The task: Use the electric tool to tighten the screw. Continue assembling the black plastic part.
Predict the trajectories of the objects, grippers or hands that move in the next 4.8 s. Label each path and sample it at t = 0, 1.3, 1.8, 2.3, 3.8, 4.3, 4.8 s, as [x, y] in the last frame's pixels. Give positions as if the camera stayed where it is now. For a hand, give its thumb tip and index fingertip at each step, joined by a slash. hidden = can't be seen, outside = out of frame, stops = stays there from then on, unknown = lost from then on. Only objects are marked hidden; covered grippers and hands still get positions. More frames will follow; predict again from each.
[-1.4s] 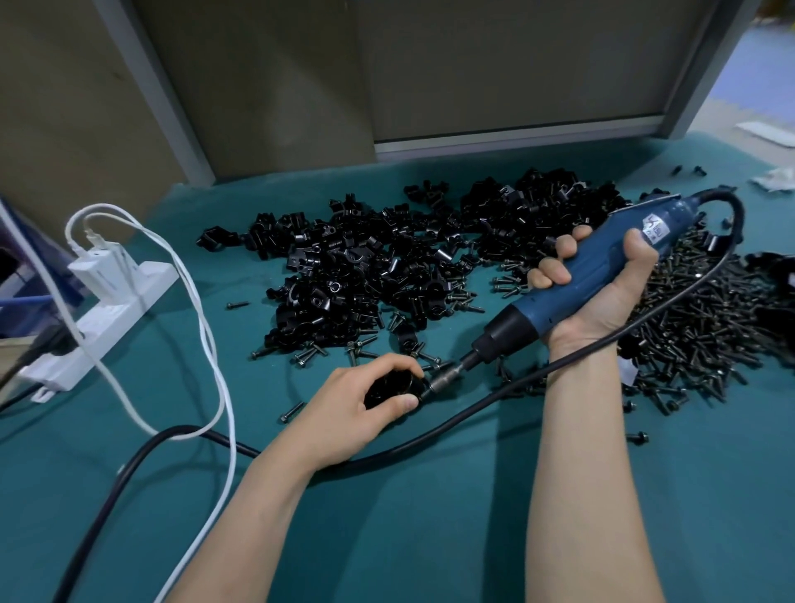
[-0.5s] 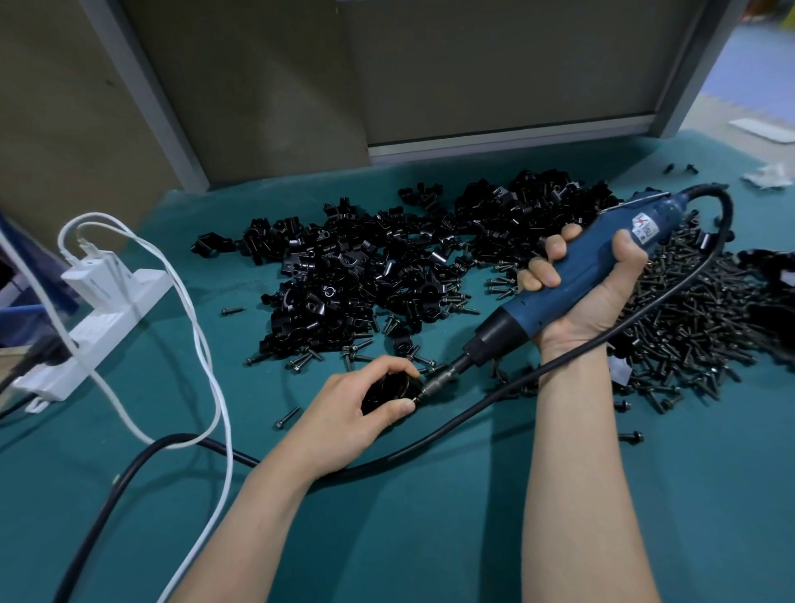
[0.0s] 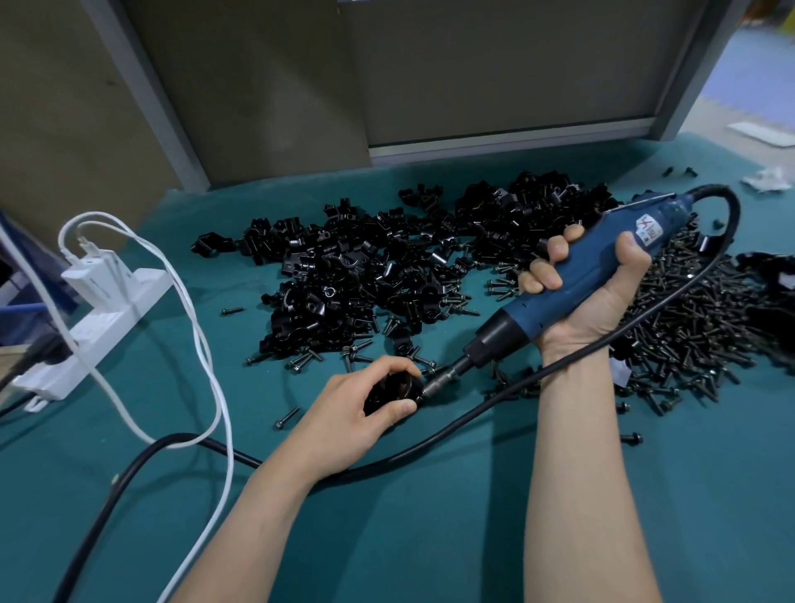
blue electric screwdriver: [571, 279] [571, 284] [573, 286] [570, 288] [597, 317] [543, 430] [540, 478]
black plastic part: [391, 393] [394, 393] [394, 394] [391, 393] [369, 370] [372, 381] [382, 377]
left hand: [415, 401]/[422, 378] [418, 404]/[429, 380] [417, 403]/[427, 380] [425, 403]/[425, 384] [395, 366]/[400, 357] [374, 348]/[393, 347] [418, 372]/[416, 353]
right hand: [626, 238]/[566, 237] [623, 242]/[567, 243] [624, 245]/[570, 242] [623, 249]/[568, 242] [668, 264]/[623, 272] [573, 391]/[569, 403] [496, 436]/[483, 459]

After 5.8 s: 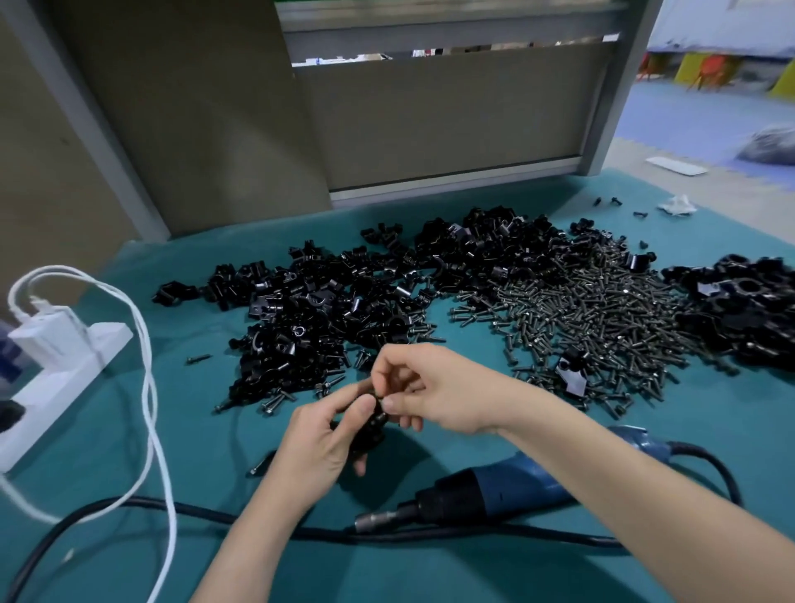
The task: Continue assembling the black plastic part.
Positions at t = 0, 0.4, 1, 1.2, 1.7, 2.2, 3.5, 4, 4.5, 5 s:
black plastic part: [368, 430] [364, 450] [349, 444] [350, 445] [352, 445] [354, 444] [348, 439] [354, 442] [355, 437] [352, 443]
small black clamp piece: [369, 408] [371, 413] [353, 406] [355, 407] [356, 405] [360, 372] hidden [361, 368] [358, 371] [357, 379]
left hand: [373, 392]/[392, 402] [359, 387]/[398, 440] [346, 381]/[387, 422] [346, 380]/[385, 422] [346, 380]/[388, 422] [377, 394]/[368, 395] [349, 380]/[373, 405] [361, 385]/[384, 397] [354, 380]/[379, 404] [338, 371]/[374, 413]
right hand: [383, 399]/[380, 396] [383, 399]/[386, 392] [361, 378]/[367, 400] [370, 401]/[368, 397] [364, 401]/[364, 395] [372, 382]/[369, 366] [344, 363]/[358, 357] [368, 380]/[366, 357] [369, 377]/[374, 364] [376, 342]/[382, 346]

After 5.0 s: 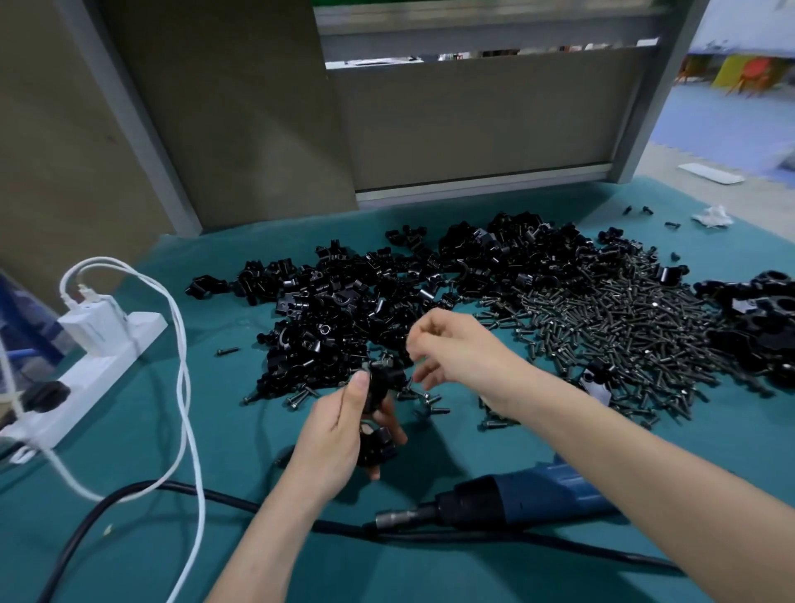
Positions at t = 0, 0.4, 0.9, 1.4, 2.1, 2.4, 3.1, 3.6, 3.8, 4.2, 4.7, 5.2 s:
black plastic part: [375, 441] [381, 437] [376, 431] [378, 433] [380, 433] [386, 439] [387, 430] [390, 433] [400, 427] [386, 408] [393, 406] [393, 413]
small black clamp piece: [383, 379] [374, 380] [363, 372] [366, 369] [369, 370] [375, 375] [390, 389] [402, 399] [404, 393] hidden hidden hidden
dark metal screw: hidden hidden hidden [382, 365] [385, 367] [390, 369] [402, 376] [412, 381] [453, 330] hidden hidden hidden
left hand: [365, 371]/[396, 413] [360, 372]/[397, 401] [361, 376]/[379, 405] [365, 375]/[370, 408] [372, 373]/[364, 411] [377, 377]/[380, 412] [413, 376]/[406, 346] [433, 369]/[440, 429] [420, 357]/[450, 407] [388, 364]/[391, 372] [398, 376]/[396, 367] [399, 386]/[396, 374]
right hand: [402, 344]/[407, 349] [380, 393]/[405, 373] [381, 391]/[393, 355] [374, 345]/[386, 392] [380, 353]/[385, 385] [397, 376]/[404, 377] [399, 395]/[409, 405] [420, 374]/[421, 373] [457, 331]/[457, 328] [464, 366]/[469, 359] [454, 385]/[465, 384] [485, 371]/[479, 368]

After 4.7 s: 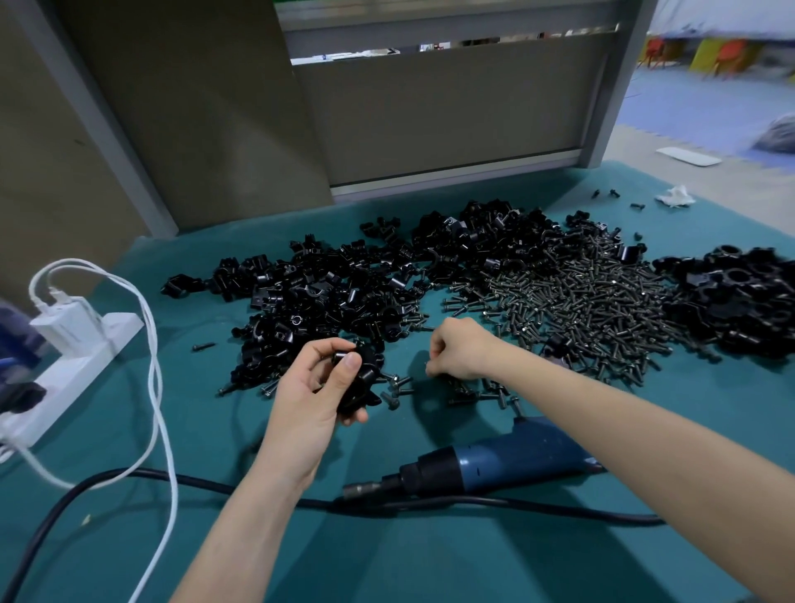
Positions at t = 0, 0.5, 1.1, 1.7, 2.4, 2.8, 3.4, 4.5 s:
black plastic part: [354, 385] [353, 391] [382, 384] [363, 363] [383, 344] [386, 343] [384, 341] [387, 364]
small black clamp piece: hidden hidden [384, 368] [404, 326] [386, 324] [386, 325] [386, 329] [378, 344]
dark metal screw: hidden [455, 363] hidden hidden hidden hidden hidden [395, 327]
left hand: [357, 357]/[358, 349] [356, 365]/[357, 355] [401, 378]/[398, 356] [365, 360]/[361, 328] [379, 348]/[395, 327] [385, 346]/[402, 332] [380, 307]/[423, 310] [356, 306]/[414, 326]
right hand: [423, 367]/[434, 366] [452, 353]/[445, 350] [399, 373]/[385, 369] [420, 338]/[415, 333] [402, 330]/[377, 338] [407, 330]/[387, 343] [396, 328]/[373, 320] [396, 315]/[400, 305]

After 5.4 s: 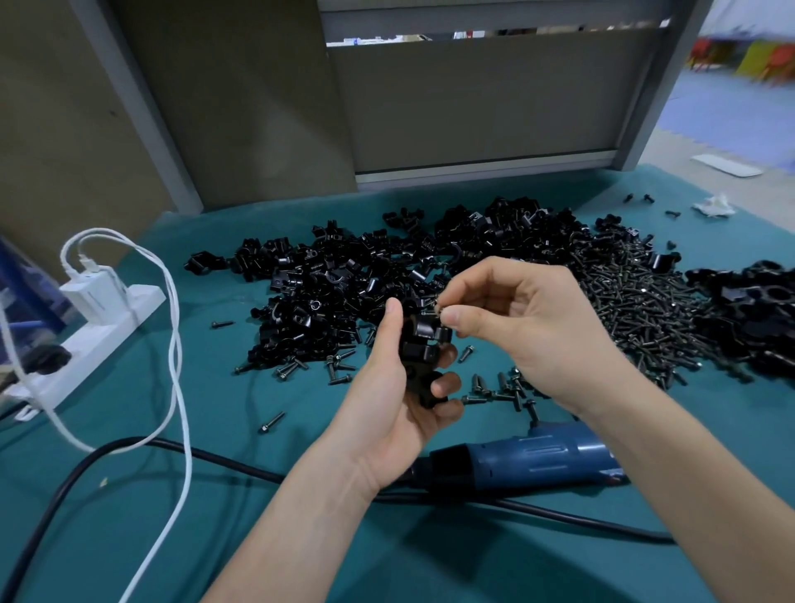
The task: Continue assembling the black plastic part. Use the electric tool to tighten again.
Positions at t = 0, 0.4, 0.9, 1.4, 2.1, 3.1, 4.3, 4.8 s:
blue electric screwdriver: [509, 464] [509, 464] [509, 464] [509, 464] [509, 464] [509, 464] [502, 428] [503, 345]
black plastic part: [422, 358] [424, 364] [423, 371] [423, 378] [443, 373] [395, 370] [360, 377] [362, 375]
small black clamp piece: [424, 332] [424, 341] [426, 342] [429, 351] [446, 344] hidden hidden hidden
dark metal screw: [439, 318] [432, 326] [441, 333] [443, 334] [458, 328] [399, 343] [365, 353] [368, 359]
left hand: [402, 291]/[448, 336] [407, 298]/[449, 343] [413, 300]/[455, 334] [427, 297]/[446, 334] [424, 297]/[459, 331] [384, 330]/[394, 348] [357, 348]/[358, 360] [360, 341]/[358, 357]
right hand: [438, 318]/[439, 307] [436, 333]/[437, 324] [430, 372]/[438, 321] [433, 360]/[451, 332] [445, 354]/[481, 354] [572, 390]/[567, 366] [516, 390]/[549, 404] unknown

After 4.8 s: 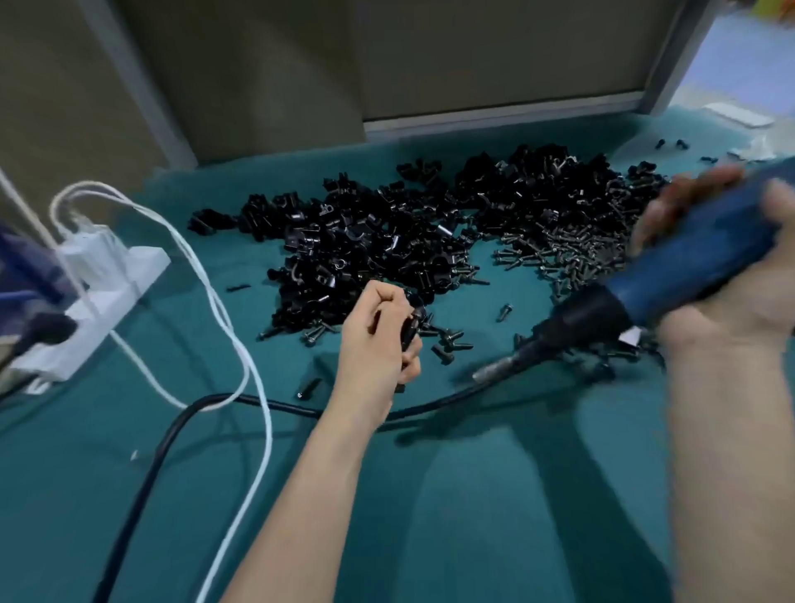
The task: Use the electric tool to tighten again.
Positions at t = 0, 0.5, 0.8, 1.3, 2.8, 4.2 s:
blue electric screwdriver: [568, 300] [582, 193] [586, 200] [585, 209] [569, 204] hidden
black plastic part: [405, 338] [401, 338] [402, 343] [408, 357] [408, 358] [443, 381]
left hand: [400, 301]/[403, 318] [407, 311]/[403, 325] [412, 304]/[411, 323] [418, 319]/[415, 330] [414, 324]/[417, 335] [462, 319]/[469, 357]

